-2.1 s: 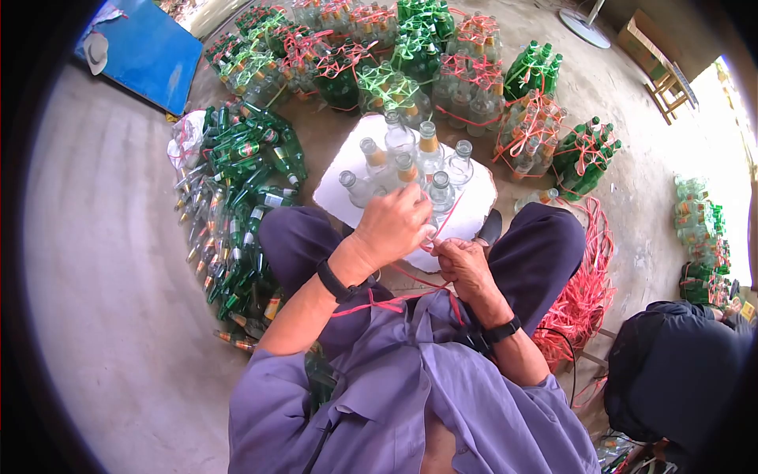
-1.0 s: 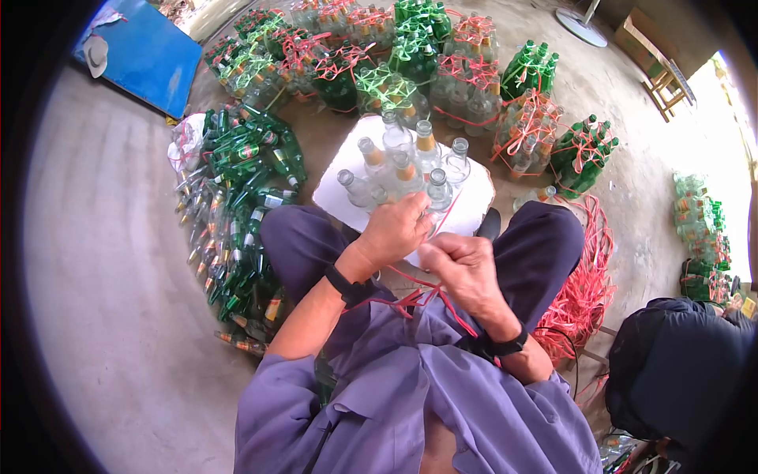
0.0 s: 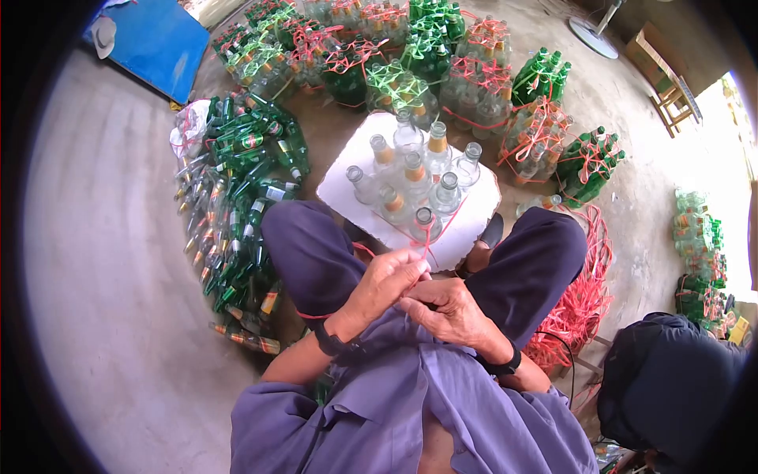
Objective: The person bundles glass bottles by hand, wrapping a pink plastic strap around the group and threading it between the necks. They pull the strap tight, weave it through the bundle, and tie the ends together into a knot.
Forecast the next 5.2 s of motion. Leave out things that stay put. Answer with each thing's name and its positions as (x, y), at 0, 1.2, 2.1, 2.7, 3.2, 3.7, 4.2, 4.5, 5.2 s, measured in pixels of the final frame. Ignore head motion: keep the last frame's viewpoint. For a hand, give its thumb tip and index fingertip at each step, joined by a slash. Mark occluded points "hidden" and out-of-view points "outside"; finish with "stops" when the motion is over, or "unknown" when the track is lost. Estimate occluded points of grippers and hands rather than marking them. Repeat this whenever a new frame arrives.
pink plastic strap: (424, 252) (406, 225) (429, 250) (426, 249) (356, 214) (380, 97) (435, 130) (426, 127) (435, 134)
left hand: (420, 264)/(424, 273) (391, 219)/(395, 234) (430, 270)/(432, 280) (429, 285)/(429, 292) (252, 215)/(255, 215) (292, 86)/(297, 91) (361, 129)/(360, 134) (340, 170)/(342, 178) (370, 262)/(373, 272)
right hand: (408, 305)/(413, 307) (427, 234)/(428, 208) (432, 231)/(431, 209) (430, 269)/(422, 246) (458, 222)/(446, 236) (477, 206)/(460, 222) (475, 203)/(465, 216) (466, 203)/(458, 214) (443, 231)/(436, 244)

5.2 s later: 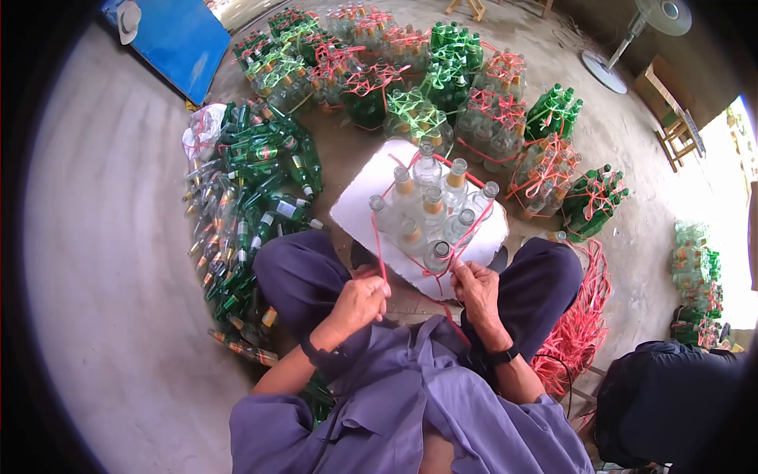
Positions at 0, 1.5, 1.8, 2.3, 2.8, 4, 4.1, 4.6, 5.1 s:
pink plastic strap: (456, 169) (413, 256) (418, 258) (426, 255) (433, 258) (430, 258) (429, 258) (425, 255) (424, 253)
left hand: (385, 288)/(386, 298) (386, 206)/(392, 196) (386, 207)/(392, 196) (386, 219)/(382, 200) (440, 269)/(444, 274) (446, 268)/(456, 266) stops
right hand: (456, 263)/(449, 275) (426, 266)/(423, 282) (435, 264)/(434, 273) (442, 265)/(441, 273) (451, 266)/(449, 276) (453, 219)/(474, 220) (453, 219)/(474, 221) (462, 230)/(484, 228) (461, 234)/(482, 229)

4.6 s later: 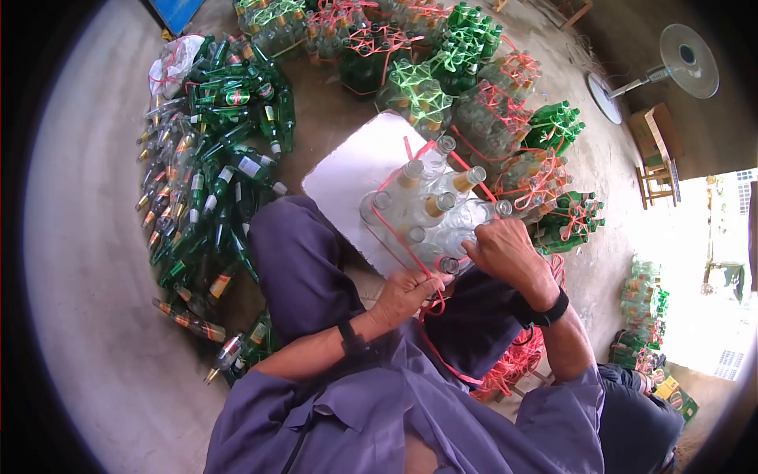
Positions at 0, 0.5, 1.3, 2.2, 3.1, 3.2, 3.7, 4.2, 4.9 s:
right hand: (465, 245)/(488, 247) (466, 252)/(488, 249) (403, 180)/(428, 173) (401, 176)/(419, 164) (429, 208)/(447, 200) (429, 204)/(447, 198) (427, 198)/(444, 192) (554, 221)/(560, 222) (526, 254)/(531, 260)

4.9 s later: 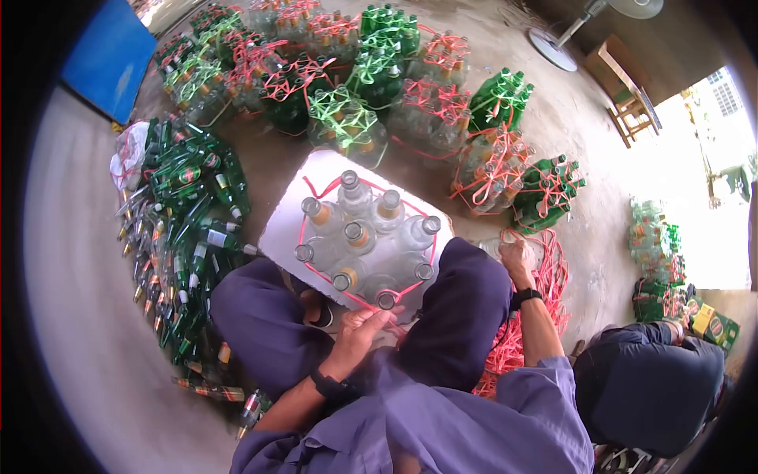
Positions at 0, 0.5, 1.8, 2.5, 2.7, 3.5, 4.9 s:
clear glass bottle with gold neck label: (495, 245) (532, 233) (370, 269) (362, 260) (367, 253) (366, 251) (375, 254)
right hand: (503, 246)/(511, 249) (574, 249)/(576, 246) (393, 281)/(416, 266) (389, 269)/(411, 261) (395, 257)/(411, 236) (380, 246)/(389, 223) (388, 252)/(400, 235)

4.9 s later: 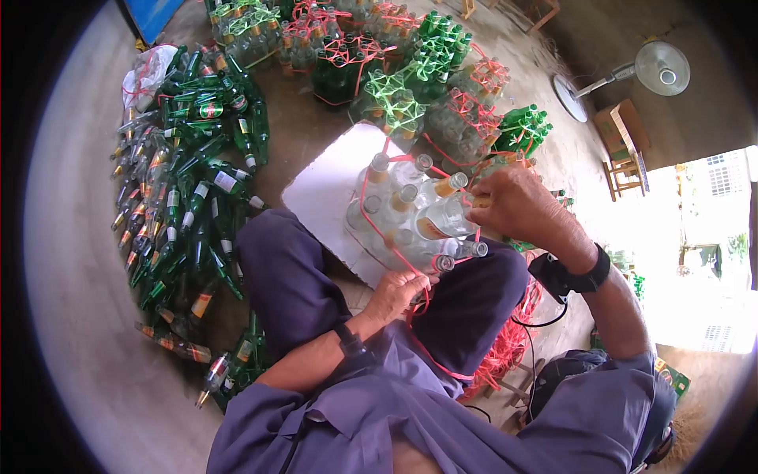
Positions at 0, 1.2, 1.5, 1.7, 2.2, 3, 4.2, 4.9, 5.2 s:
pink plastic strap: (406, 262) (408, 266) (410, 268) (412, 273) (419, 282) (445, 268) (456, 264) (467, 265) (472, 263)
clear glass bottle with gold neck label: (448, 218) (427, 226) (425, 224) (431, 226) stops
left hand: (424, 280)/(432, 286) (425, 284)/(433, 287) (431, 288)/(439, 296) (432, 292)/(440, 299) (429, 304)/(430, 314) (441, 301)/(442, 289) (455, 268)/(453, 259) stops
right hand: (477, 215)/(486, 204) (425, 223)/(437, 219) (423, 223)/(433, 210) (440, 229)/(454, 210) (436, 298)/(447, 290) (437, 278)/(427, 285) (448, 283)/(444, 286) (478, 270)/(486, 277) (488, 263)/(499, 269)

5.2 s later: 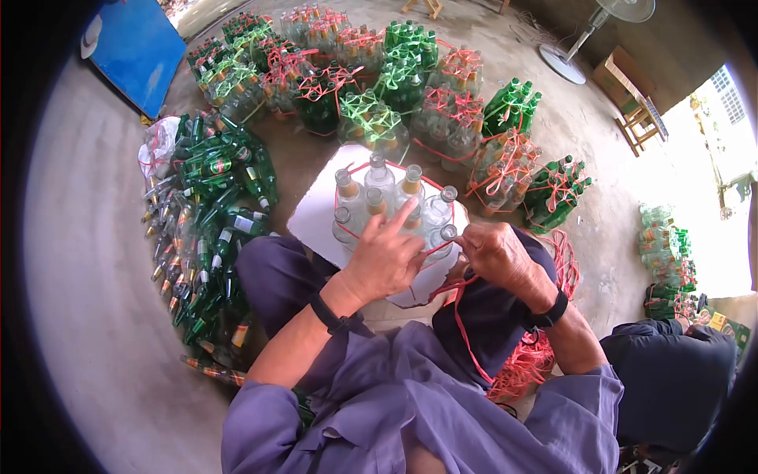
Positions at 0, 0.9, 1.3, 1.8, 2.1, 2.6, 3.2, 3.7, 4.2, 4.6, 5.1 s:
pink plastic strap: (439, 248) (444, 231) (447, 226) (444, 220) (444, 220) (445, 221) (435, 220) (450, 223) (466, 228) (468, 239) (460, 228)
left hand: (421, 256)/(420, 249) (421, 254)/(418, 248) (435, 238)/(437, 231) (434, 235)/(438, 230) (428, 236)/(433, 233) (431, 234)/(441, 224) (402, 208)/(407, 198) (405, 216)/(412, 203) (450, 248)/(450, 221) (443, 243)/(442, 222) (444, 246)/(438, 223)
right hand: (457, 245)/(472, 248) (457, 220)/(462, 223) (450, 225)/(453, 231) (444, 222)/(443, 224) (447, 217)/(449, 222) (443, 222)/(449, 230) (446, 222)/(451, 229) (468, 220)/(483, 236) (471, 200)/(464, 221) (487, 195)/(488, 217) (466, 214)/(476, 230)

